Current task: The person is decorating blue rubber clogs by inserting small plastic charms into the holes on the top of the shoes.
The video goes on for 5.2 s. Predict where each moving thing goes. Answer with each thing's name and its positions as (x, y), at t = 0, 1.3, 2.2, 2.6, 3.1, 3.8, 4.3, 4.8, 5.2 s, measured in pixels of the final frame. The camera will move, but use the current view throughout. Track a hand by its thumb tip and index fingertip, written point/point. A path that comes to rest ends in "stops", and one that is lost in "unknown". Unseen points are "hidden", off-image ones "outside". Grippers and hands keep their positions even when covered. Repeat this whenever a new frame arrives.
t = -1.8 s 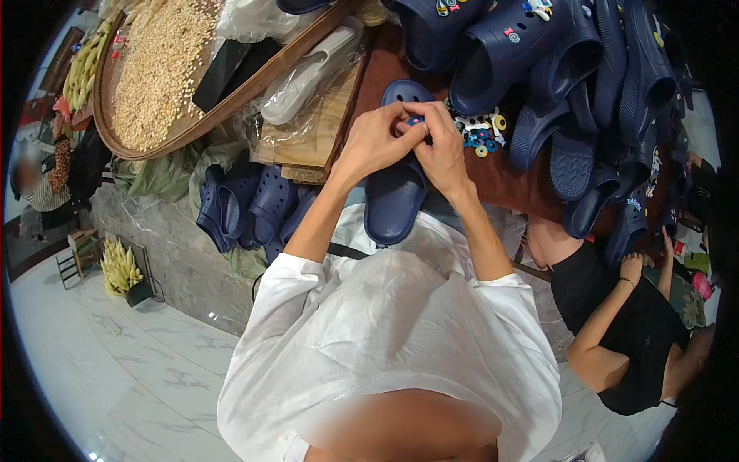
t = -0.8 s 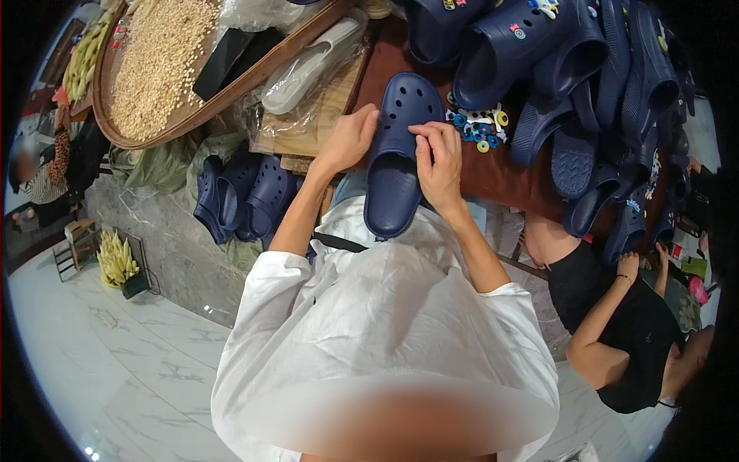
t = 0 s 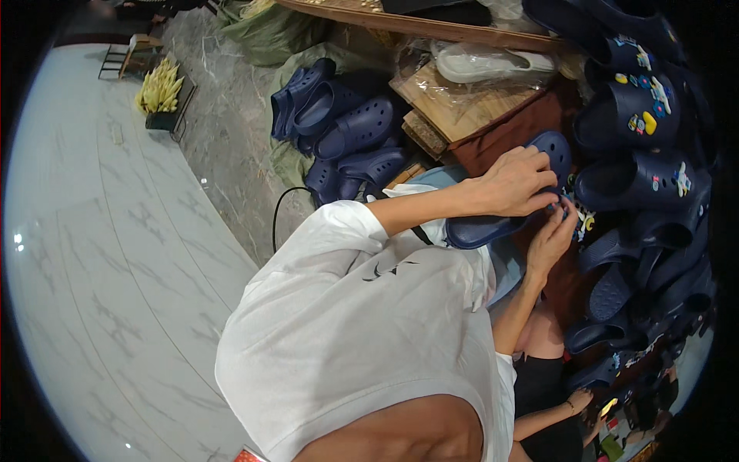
navy rubber clog: (510, 199) (306, 101) (315, 100) stops
navy rubber clog: (629, 115) (629, 115) (629, 115) (629, 115) (641, 116) (533, 157) (528, 170) stops
navy rubber clog: (637, 182) (637, 182) (637, 182) (645, 181) (644, 185) (667, 166) (672, 156) (663, 172) (663, 172)
yellow heart charm: (649, 122) (649, 122) (649, 122) (649, 122) (649, 124) (552, 176) (549, 196) (549, 193) (549, 190)
white cartoon charm: (661, 95) (661, 95) (661, 95) (661, 95) (661, 93) (576, 154) (577, 177) (577, 177) (573, 173)
white and blue cartoon charm: (682, 180) (682, 180) (682, 180) (683, 182) (680, 177) (701, 156) hidden hidden hidden
round yellow charm: (621, 79) (621, 79) (621, 79) (621, 79) (621, 77) (525, 125) (534, 148) (535, 148) (530, 145)
small multicolored charm: (636, 124) (636, 124) (636, 124) (636, 124) (636, 126) (536, 176) (535, 195) stops
left hand: (550, 203)/(550, 186) (286, 107)/(276, 100) (303, 93)/(283, 85) (528, 115)/(540, 99) (616, 112)/(614, 109) (511, 167)/(519, 152) (515, 185)/(519, 173) (522, 179)/(523, 176) (514, 172)/(519, 171)
right hand: (559, 208)/(562, 199) (561, 216)/(572, 210) (572, 217)/(589, 215) (583, 203)/(610, 212) (582, 190)/(609, 203) (619, 178)/(631, 177) (639, 170)/(642, 172) (511, 194)/(531, 184) (511, 193)/(528, 184)

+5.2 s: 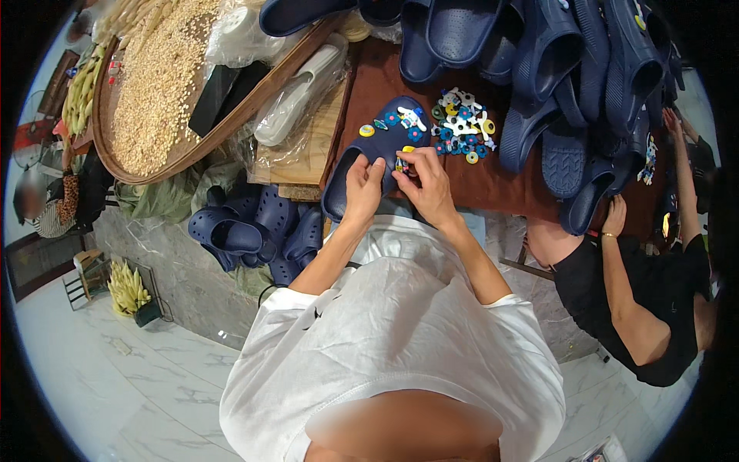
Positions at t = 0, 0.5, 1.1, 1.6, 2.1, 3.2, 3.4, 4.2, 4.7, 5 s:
navy rubber clog: (379, 152) (376, 154) (377, 152) (378, 151) (378, 151) (383, 154) (378, 158) (383, 158) (385, 168) (387, 167)
left hand: (383, 159)/(388, 153) (381, 157)/(385, 150) (389, 155)/(389, 148) (390, 156)/(390, 147) (368, 138)/(379, 136) (361, 165)/(359, 162) (376, 129)/(358, 111) (386, 114)/(378, 114) (412, 115)/(405, 112) (408, 118)/(405, 118)
right hand: (395, 176)/(402, 156) (408, 150)/(407, 147) (405, 179)/(413, 145) (414, 139)/(413, 137) (438, 120)/(438, 106) (457, 118)/(463, 111) (417, 140)/(427, 132) (412, 157)/(417, 145) (418, 131)/(428, 110) (426, 131)/(427, 119)

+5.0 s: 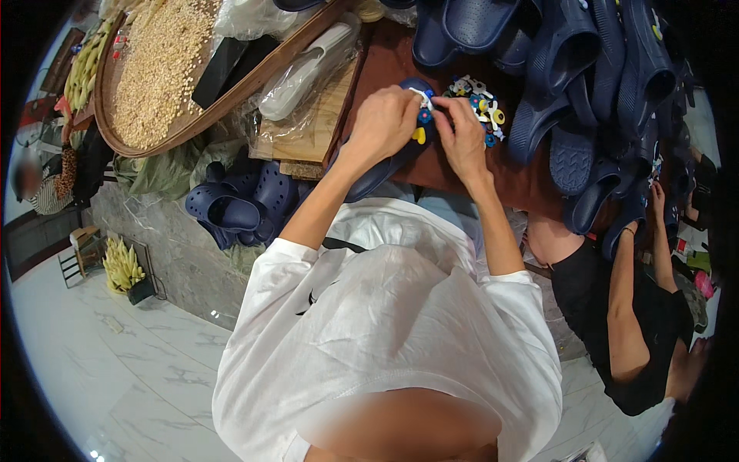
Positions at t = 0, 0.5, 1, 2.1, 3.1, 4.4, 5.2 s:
navy rubber clog: (393, 148) (386, 136) (379, 136) (382, 143) (406, 130) (321, 142) (340, 40)
left hand: (418, 100)/(414, 100) (391, 108)/(390, 94) (389, 108)/(390, 95) (405, 102)/(400, 84) (397, 88)/(390, 94) (355, 133)/(353, 104) (300, 80)/(299, 67)
right hand: (434, 115)/(436, 103) (418, 143)/(420, 123) (419, 144)/(425, 136) (415, 104)/(426, 91) (415, 113)/(436, 99) (454, 131)/(454, 122) (454, 143)/(452, 134)

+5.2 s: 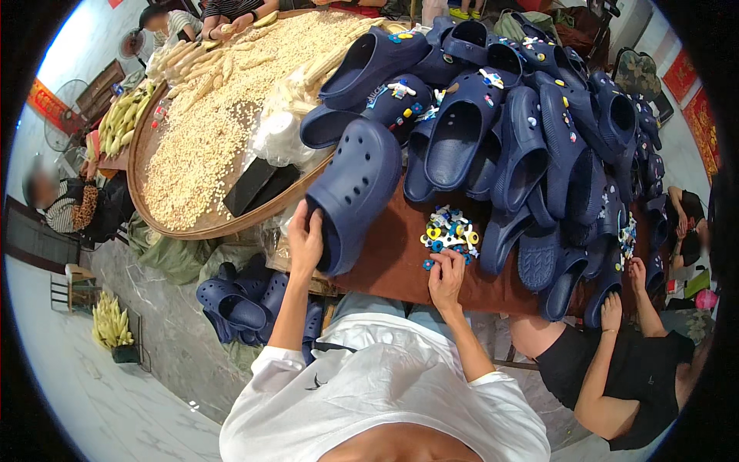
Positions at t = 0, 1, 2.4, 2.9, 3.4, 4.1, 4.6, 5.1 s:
navy rubber clog: (352, 194) (278, 232) (290, 333) stops
navy rubber clog: (464, 127) (464, 127) (464, 127) (464, 127) (453, 167) (390, 264) (382, 279) (381, 278)
white and blue cartoon charm: (492, 79) (492, 79) (492, 79) (492, 79) (492, 124) (413, 208) (400, 232) (399, 232)
left hand: (317, 209)/(317, 197) (265, 251)/(262, 225) (310, 329)/(313, 329) (315, 321)/(320, 316) (286, 295)/(286, 290) (347, 249)/(350, 242) (374, 256)/(359, 239) (366, 251)/(358, 241)
right hand: (438, 263)/(435, 256) (443, 255)/(438, 250) (444, 253)/(439, 249) (445, 254)/(440, 249) (455, 223)/(471, 207) (418, 262)/(422, 247) (401, 268)/(415, 265) (402, 259)/(409, 261)

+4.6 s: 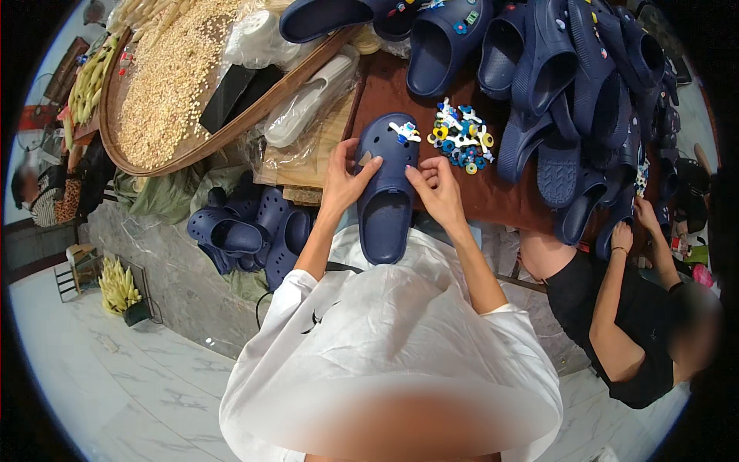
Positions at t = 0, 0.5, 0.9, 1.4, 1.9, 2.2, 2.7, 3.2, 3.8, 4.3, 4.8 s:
navy rubber clog: (387, 185) (385, 186) (385, 185) (385, 191) (389, 188) (391, 188) (387, 186) (388, 179) (396, 164) stops
left hand: (376, 160)/(357, 141) (366, 153)/(356, 143) (353, 144)/(355, 139) (425, 129)/(421, 102) (390, 174)/(386, 148) (391, 172)/(388, 148) (387, 169)/(386, 149) (404, 214)/(404, 206) (410, 174)/(410, 170) (416, 172)/(413, 164) (418, 164)/(415, 153)
right hand: (408, 172)/(423, 168) (409, 162)/(417, 164) (414, 167)/(418, 168) (412, 168)/(421, 162) (392, 134)/(413, 125) (397, 126)/(412, 127) (423, 150)/(436, 141) (409, 167)/(412, 158) (419, 167)/(419, 147) (443, 132)/(437, 130) (449, 144)/(452, 132)

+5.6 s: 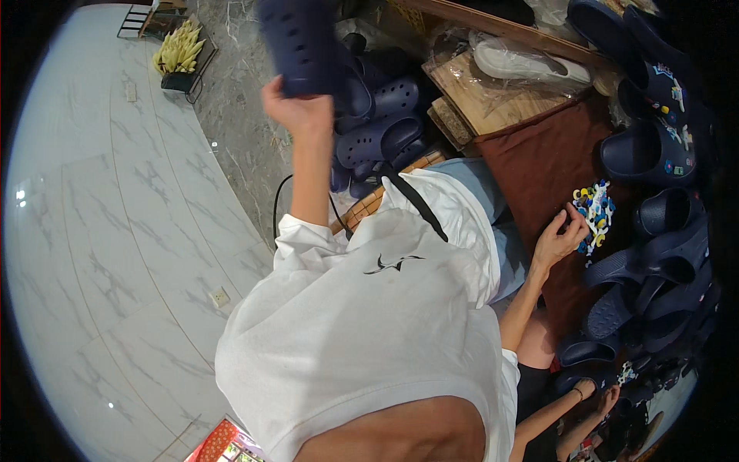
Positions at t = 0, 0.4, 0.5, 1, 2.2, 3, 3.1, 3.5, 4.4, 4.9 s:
navy rubber clog: (303, 46) (300, 147) (310, 141) (336, 155) hidden hidden hidden hidden hidden hidden
navy rubber clog: (676, 254) (676, 254) (676, 254) (676, 254) (676, 254) (672, 236) (646, 215) (547, 185) (539, 190) (547, 197)
left hand: (279, 76)/(292, 56) (288, 132)/(295, 128) (311, 141)/(314, 136) (326, 153)/(338, 159) (357, 79)/(352, 62) (533, 179)/(544, 180) (533, 169)/(544, 168) (541, 153)/(545, 133) (553, 149)/(547, 134) (573, 166)/(576, 156)
right hand: (564, 211)/(570, 204) (555, 214)/(559, 206) (558, 219)/(563, 211) (561, 220)/(567, 214) (606, 245)/(613, 244) (650, 231)/(658, 236) (613, 221)/(625, 223) (514, 191)/(525, 192) (569, 187)/(570, 194) (593, 223)/(590, 221)

